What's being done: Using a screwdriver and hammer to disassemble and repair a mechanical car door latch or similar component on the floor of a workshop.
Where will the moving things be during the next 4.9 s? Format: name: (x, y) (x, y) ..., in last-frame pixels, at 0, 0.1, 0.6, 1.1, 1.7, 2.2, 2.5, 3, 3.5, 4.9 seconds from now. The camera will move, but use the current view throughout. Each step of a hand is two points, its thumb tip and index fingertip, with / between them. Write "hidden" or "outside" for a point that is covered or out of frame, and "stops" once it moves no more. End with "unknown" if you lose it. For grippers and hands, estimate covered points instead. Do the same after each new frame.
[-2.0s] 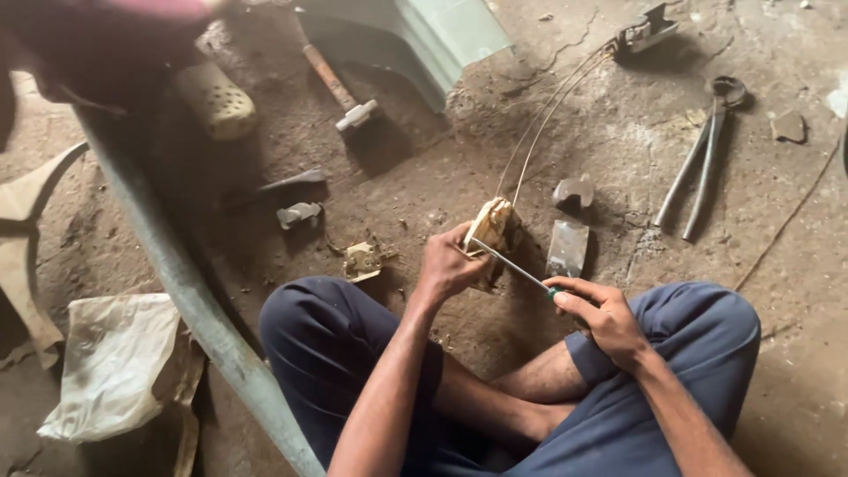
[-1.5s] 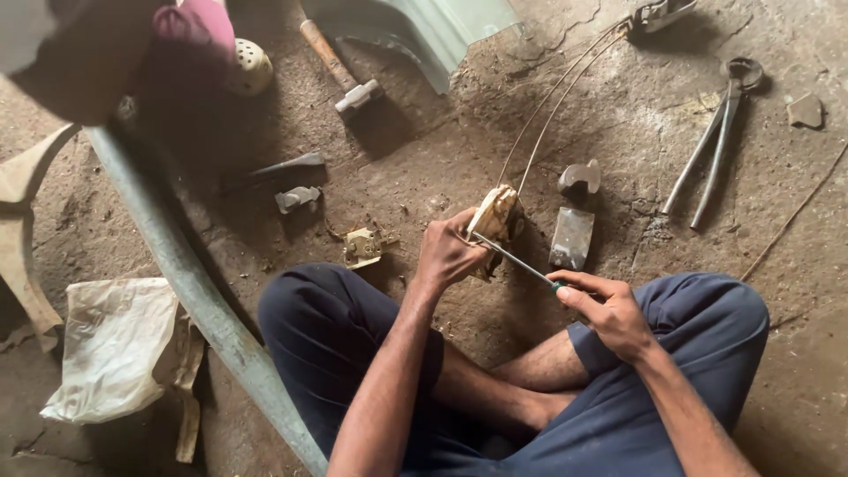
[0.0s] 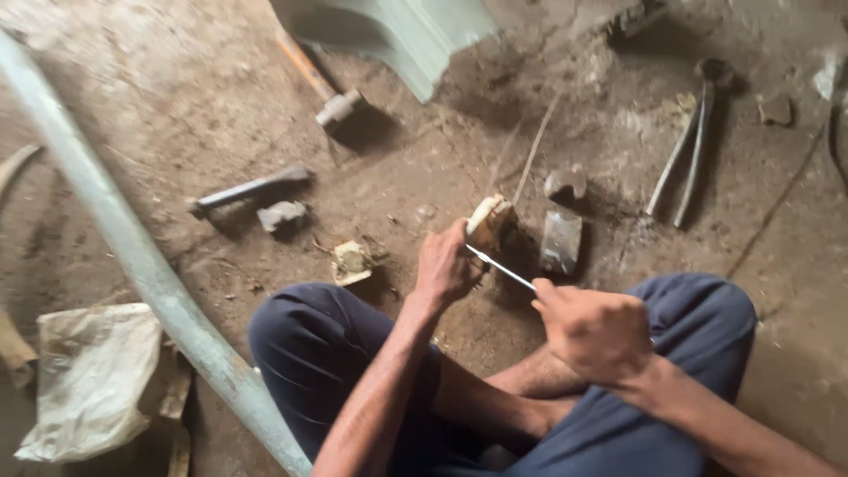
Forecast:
green-handled screwdriver: (522, 281) (531, 281) (536, 271) (540, 270) (535, 276) (536, 275) (540, 273) (531, 274) (534, 273) (532, 267)
right hand: (539, 304)/(538, 279) (541, 296)/(550, 267) (555, 299)/(555, 275) (556, 295)/(557, 273) (555, 305)/(554, 299) (554, 290)/(547, 288) (555, 289)/(554, 272) (544, 296)/(546, 277) (551, 295)/(550, 277) (553, 289)/(554, 268)

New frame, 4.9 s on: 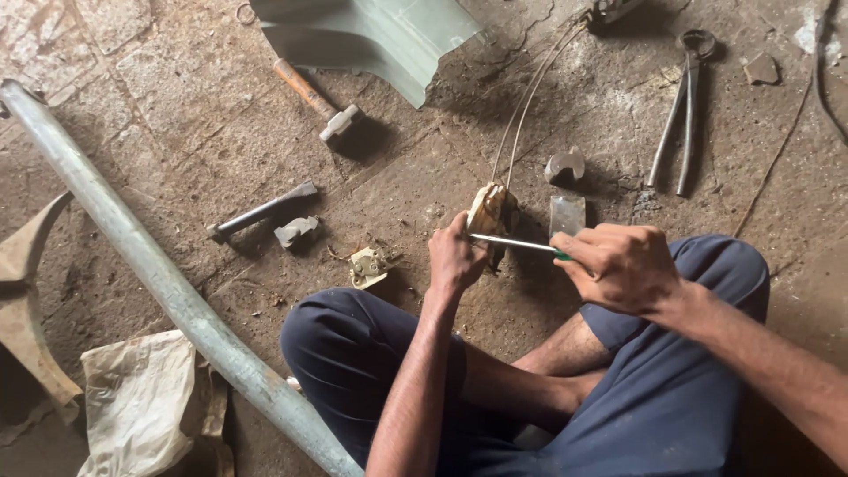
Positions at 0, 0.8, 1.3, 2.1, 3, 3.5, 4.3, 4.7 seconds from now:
green-handled screwdriver: (537, 246) (543, 242) (547, 240) (547, 243) (490, 217) (468, 210) (506, 176) (570, 249)
beige car door latch with cables: (492, 220) (493, 220) (493, 221) (495, 221) (486, 215) (485, 210) (506, 236) (519, 250)
left hand: (480, 235)/(473, 220) (485, 235)/(476, 222) (489, 233)/(478, 217) (486, 238)/(478, 216) (491, 237)/(478, 221) (491, 235)/(479, 225) (503, 242)/(475, 231) (499, 253)/(483, 249)
right hand: (560, 265)/(559, 245) (567, 243)/(573, 248) (567, 248)/(568, 243) (569, 257)/(562, 227) (486, 235)/(494, 240) (479, 227)/(483, 227) (503, 206)/(506, 204) (566, 265)/(565, 246)

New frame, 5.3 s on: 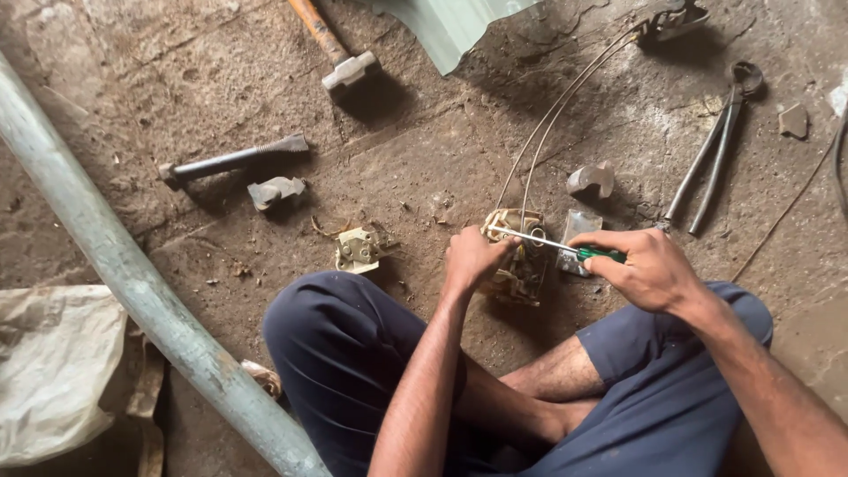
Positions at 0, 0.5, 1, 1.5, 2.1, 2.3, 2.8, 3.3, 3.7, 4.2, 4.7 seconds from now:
green-handled screwdriver: (558, 245) (553, 234) (550, 225) (552, 220) (536, 218) (539, 218) stops
left hand: (520, 238)/(489, 260) (525, 238)/(499, 256) (529, 246)/(505, 246) stops
right hand: (591, 260)/(575, 243) (583, 240)/(564, 228) (571, 226)/(558, 219) (561, 218)/(581, 240) (570, 205)/(588, 211) (575, 219)/(592, 233) (574, 212)/(596, 229) (574, 215)/(590, 223) (538, 210)/(580, 211) (548, 218)/(578, 213) (565, 211)/(573, 207)

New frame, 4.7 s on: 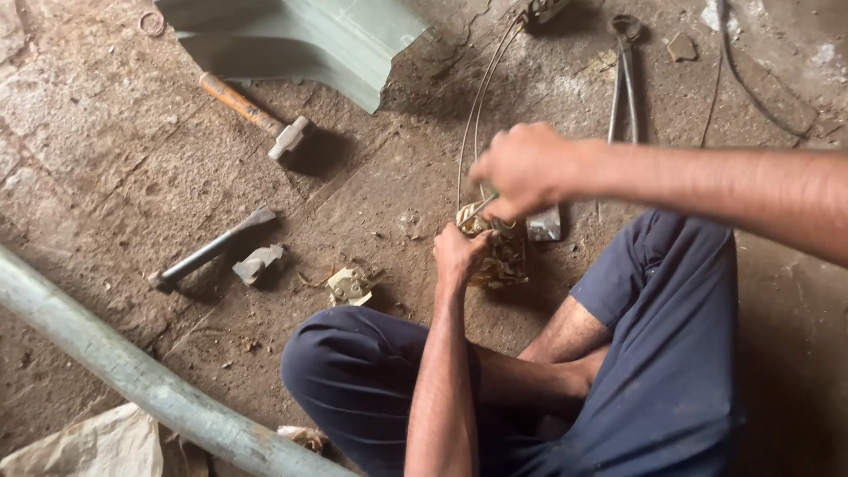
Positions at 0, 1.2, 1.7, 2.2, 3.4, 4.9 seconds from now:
green-handled screwdriver: (485, 203) (485, 200) (478, 207) (489, 205) (493, 196) (528, 187)
left hand: (495, 232)/(474, 239) (492, 228)/(470, 235) (491, 229)/(473, 235) (490, 231)/(465, 239) (486, 228)/(468, 235) (460, 224)/(455, 219)
right hand: (500, 192)/(507, 186) (515, 187)/(537, 184) (502, 189)/(517, 189) (512, 189)/(539, 196) (504, 189)/(508, 183) (557, 184)/(540, 179)

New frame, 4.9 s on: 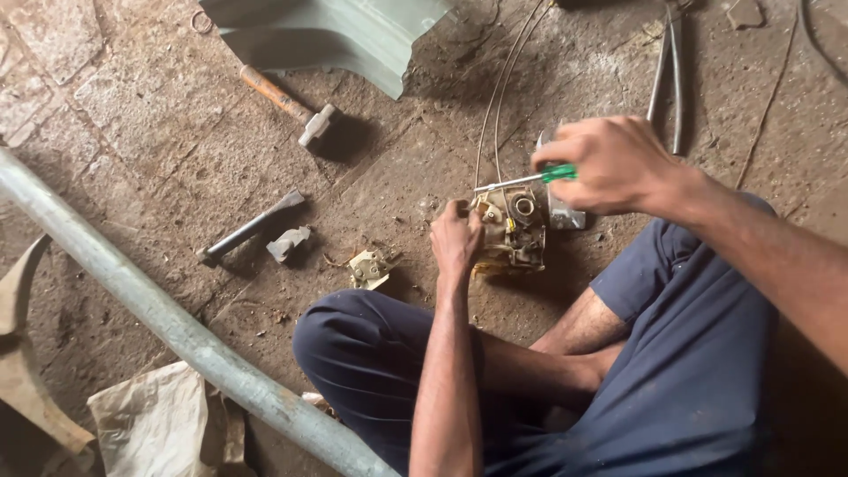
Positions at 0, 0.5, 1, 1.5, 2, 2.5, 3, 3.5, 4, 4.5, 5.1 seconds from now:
green-handled screwdriver: (530, 179) (571, 176) (562, 186) (534, 201) (528, 208) (527, 207) (518, 196) (495, 187) (603, 240) (598, 246) (585, 240)
left hand: (471, 212)/(468, 207) (471, 212)/(470, 212) (472, 215)/(463, 216) (478, 210)/(462, 221) (470, 206)/(473, 217) (477, 213)/(464, 216) (441, 201)/(430, 212) (425, 193)/(416, 213) (543, 272)/(534, 274) (512, 258)/(530, 254) (524, 255)/(533, 255)
right hand: (560, 175)/(544, 170) (601, 196)/(599, 181) (586, 204)/(582, 195) (547, 222)/(567, 232) (555, 225)/(561, 229) (554, 223)/(567, 235) (531, 213)/(535, 216) (483, 193)/(489, 202) (627, 250)/(620, 228) (617, 252)/(611, 236) (602, 249)/(591, 226)

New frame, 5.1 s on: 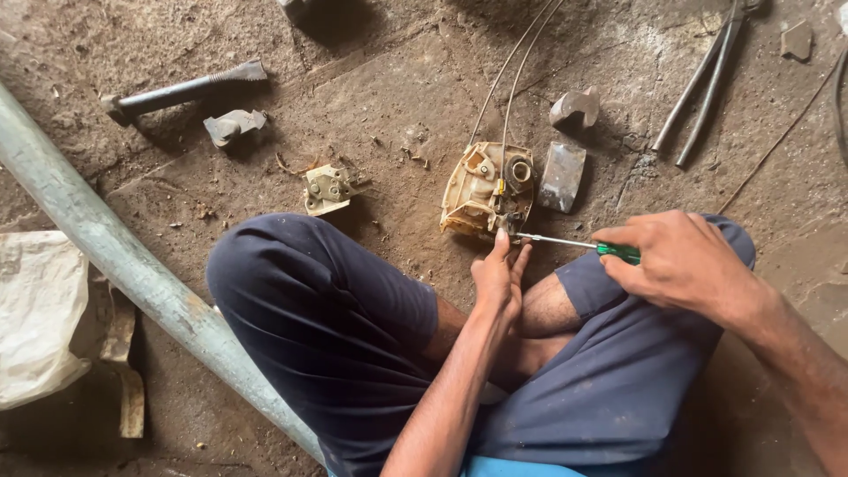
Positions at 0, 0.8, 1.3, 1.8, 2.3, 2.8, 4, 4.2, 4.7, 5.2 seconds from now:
green-handled screwdriver: (586, 245) (575, 239) (572, 246) (566, 248) (565, 232) (556, 237) (572, 232) (561, 236) (571, 230) (568, 230)
left hand: (500, 233)/(508, 235) (486, 220)/(467, 209) (481, 167)/(461, 191) (486, 170)/(463, 185) (486, 170)/(463, 180) (491, 167)/(469, 181) stops
right hand: (602, 261)/(596, 232) (592, 250)/(595, 232) (584, 250)/(585, 264) (573, 258)/(586, 263) (586, 230)/(593, 219) (596, 244)/(612, 248) (587, 238)/(614, 255) (601, 240)/(613, 245) (584, 236)/(590, 238) (585, 229)/(593, 246)

